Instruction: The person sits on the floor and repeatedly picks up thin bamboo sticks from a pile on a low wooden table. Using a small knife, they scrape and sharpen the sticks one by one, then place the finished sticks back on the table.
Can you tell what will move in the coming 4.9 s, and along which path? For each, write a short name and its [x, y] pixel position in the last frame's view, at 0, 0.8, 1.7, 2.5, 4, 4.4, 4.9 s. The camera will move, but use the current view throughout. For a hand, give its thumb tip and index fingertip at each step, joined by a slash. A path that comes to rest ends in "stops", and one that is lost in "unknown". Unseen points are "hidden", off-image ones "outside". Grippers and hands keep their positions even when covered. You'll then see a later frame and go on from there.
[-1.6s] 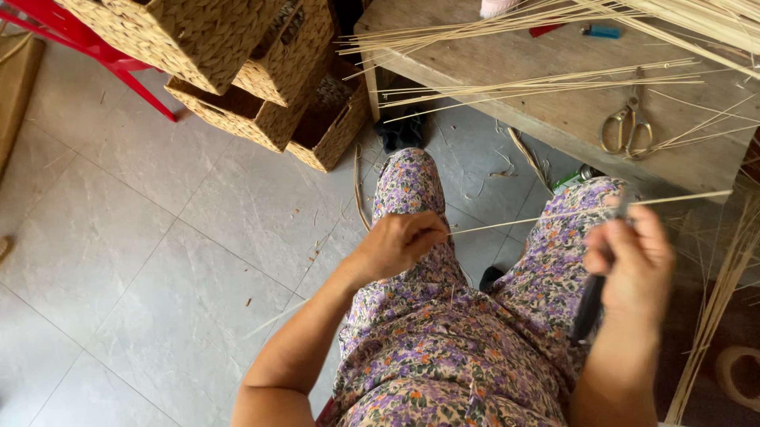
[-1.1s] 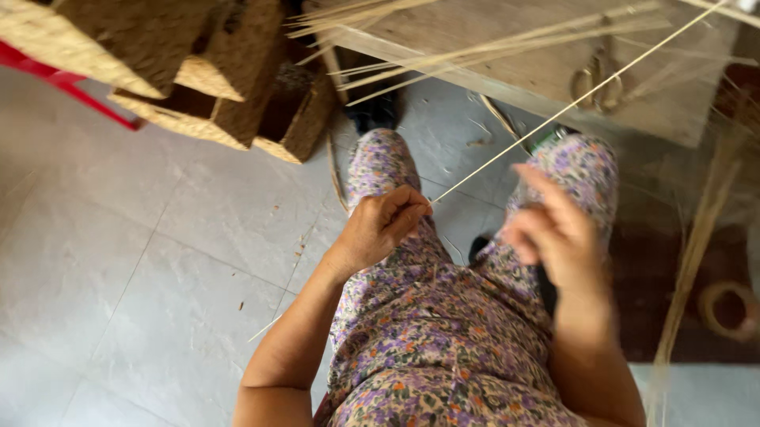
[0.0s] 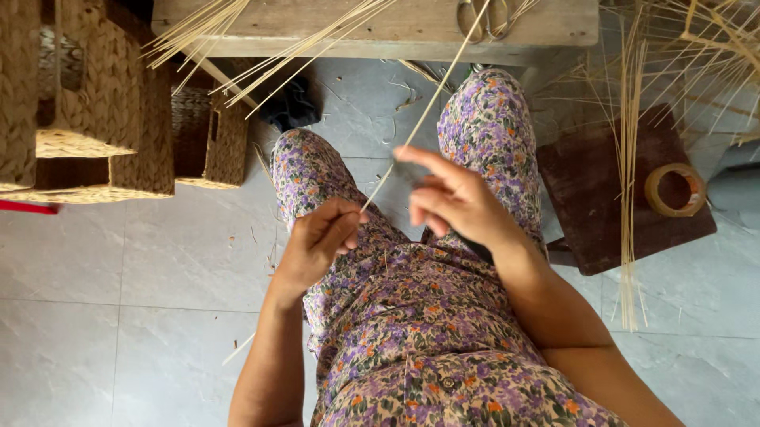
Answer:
small black-handled knife: [442, 213] [523, 162] [473, 183] [421, 209] [465, 184] [488, 179] [480, 192]
thin bamboo stick: [378, 190] [348, 223] [376, 196] [386, 181] [376, 191] [367, 205] [372, 176]
left hand: [352, 218]/[362, 222] [315, 244]/[321, 252] [329, 230]/[336, 239] [353, 212]/[362, 219] [325, 235]/[332, 241] [320, 240]/[326, 245] [350, 202]/[358, 194]
right hand: [420, 193]/[405, 154] [523, 120]/[517, 106] [457, 153]/[447, 139] [400, 196]/[385, 173] [448, 155]/[439, 130] [478, 144]/[466, 124] [464, 154]/[457, 124]

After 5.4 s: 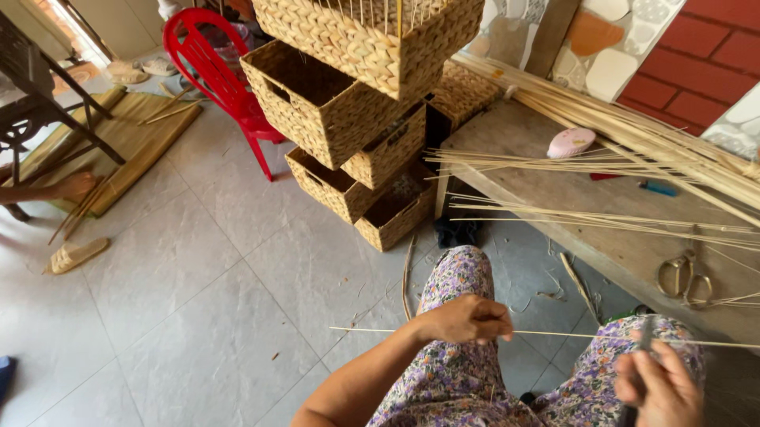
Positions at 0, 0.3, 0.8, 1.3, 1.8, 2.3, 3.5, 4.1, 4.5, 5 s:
small black-handled knife: [636, 377] [612, 380] [568, 386] [581, 391] [595, 397] [622, 412] [618, 331] [627, 335] [631, 340] [628, 349]
thin bamboo stick: [546, 333] [512, 301] [545, 329] [501, 302] [550, 342] [520, 305] [559, 160] hidden hidden hidden
left hand: [504, 329]/[506, 338] [474, 306]/[477, 314] [527, 330]/[530, 335] [487, 308]/[489, 315] [515, 339]/[519, 343] [488, 310]/[489, 317] [585, 164]/[578, 149] [595, 227]/[592, 218] [597, 220]/[591, 217] [612, 217]/[607, 217]
right hand: [640, 357]/[636, 341] [731, 372]/[730, 348] [564, 349]/[557, 329] [694, 376]/[699, 352] [598, 363]/[591, 343] [629, 374]/[630, 344] [616, 296]/[601, 285] [622, 299]/[606, 288] [625, 300]/[609, 288] [626, 310]/[612, 299]

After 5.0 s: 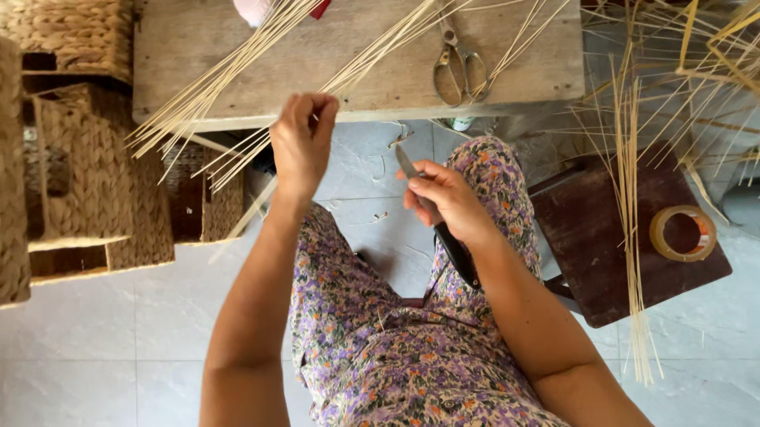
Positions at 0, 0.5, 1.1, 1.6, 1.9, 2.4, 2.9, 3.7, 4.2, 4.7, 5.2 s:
small black-handled knife: [436, 217] [423, 265] [463, 271] [500, 272] [411, 316] [499, 275] [389, 327] [501, 287] [427, 320] [498, 286] [453, 312]
thin bamboo stick: [332, 101] [400, 213] [387, 258] [346, 260] [377, 274] [366, 291] [376, 280] [328, 284] [369, 299] [340, 277] [360, 306]
left hand: [333, 103]/[329, 106] [359, 250]/[359, 249] [339, 304]/[343, 304] [306, 319]/[315, 315] [336, 323]/[344, 325] [300, 346]/[307, 350] [350, 317]/[357, 314] [299, 331]/[309, 329] [329, 337]/[339, 339] [296, 339]/[305, 339] [321, 343]/[329, 343]
right hand: [413, 182]/[400, 177] [402, 239]/[390, 212] [448, 234]/[437, 216] [488, 241]/[480, 205] [386, 297]/[374, 271] [493, 233]/[483, 215] [376, 316]/[362, 287] [485, 249]/[478, 215] [405, 290]/[391, 272] [485, 255]/[475, 221] [430, 275]/[416, 259]

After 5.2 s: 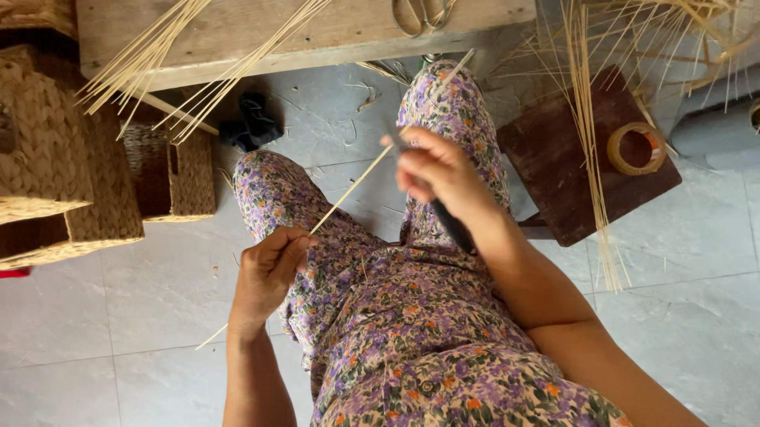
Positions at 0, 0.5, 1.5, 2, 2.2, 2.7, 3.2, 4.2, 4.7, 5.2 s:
small black-handled knife: [431, 192] [451, 187] [464, 172] [426, 193] [466, 159] [441, 187] [379, 228] [445, 168] [504, 136] [393, 217]
thin bamboo stick: [341, 200] [326, 185] [316, 191] [350, 196] [328, 212] [335, 198] [343, 181] [373, 167] [298, 211] [364, 178]
left hand: [305, 239]/[313, 240] [298, 232]/[310, 233] [288, 236]/[298, 235] [313, 233]/[322, 236] [292, 243]/[301, 245] [8, 264]/[32, 266] [299, 199]/[302, 193] [308, 238]/[315, 238] [286, 241]/[296, 240] [337, 220]/[343, 220]
right hand: [405, 158]/[390, 145] [429, 156]/[416, 128] [448, 138]/[437, 109] [404, 162]/[389, 150] [457, 120]/[447, 104] [423, 151]/[404, 138] [355, 213]/[334, 177] [424, 134]/[412, 117] [500, 93]/[495, 69] [364, 197]/[349, 185]

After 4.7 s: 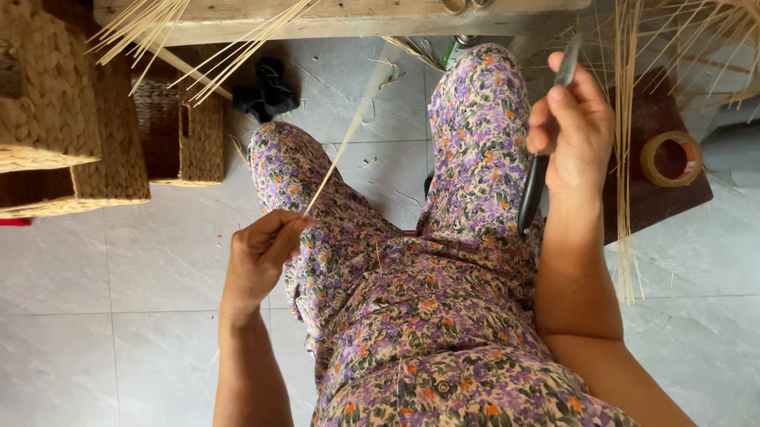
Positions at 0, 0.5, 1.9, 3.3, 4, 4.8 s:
small black-handled knife: [546, 136] [418, 210] [455, 184] [476, 164] [440, 156] [410, 177]
thin bamboo stick: [318, 193] [392, 166] [388, 177] [388, 171] [262, 45] hidden
left hand: [304, 224]/[314, 223] [360, 208]/[365, 208] [334, 232]/[346, 241] [325, 224]/[334, 224] [241, 73]/[243, 57] outside
right hand: [550, 89]/[547, 61] [390, 186]/[375, 172] [435, 151]/[421, 136] [465, 126]/[455, 111] [425, 109]/[412, 95] [389, 161]/[375, 162]

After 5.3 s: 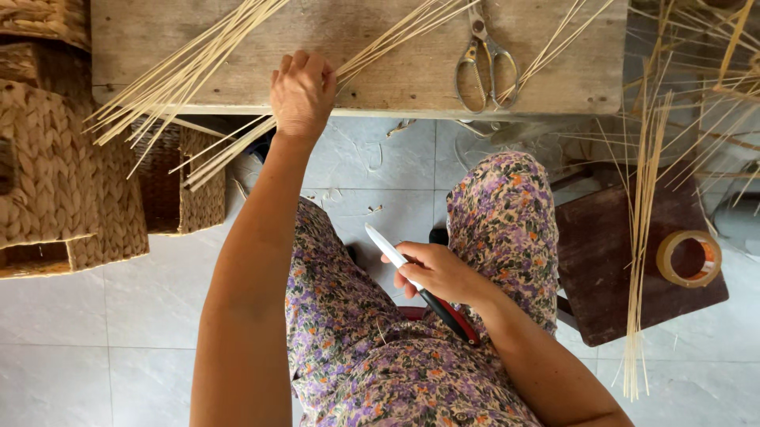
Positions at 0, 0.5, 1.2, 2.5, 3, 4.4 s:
small black-handled knife: [420, 286] [424, 286] [459, 301] [461, 366] [436, 417] [540, 345]
thin bamboo stick: [332, 77] [329, 60] [421, 228] [395, 323] [315, 297] [377, 374]
left hand: [329, 70]/[324, 75] [320, 50]/[319, 57] [343, 284]/[344, 278] [365, 363]/[374, 354] [305, 318]/[323, 313] [358, 390]/[358, 381]
right hand: [400, 267]/[385, 262] [404, 263]/[389, 254] [450, 288]/[445, 233] [454, 353]/[449, 291] [423, 419]/[389, 404] [541, 322]/[532, 283]

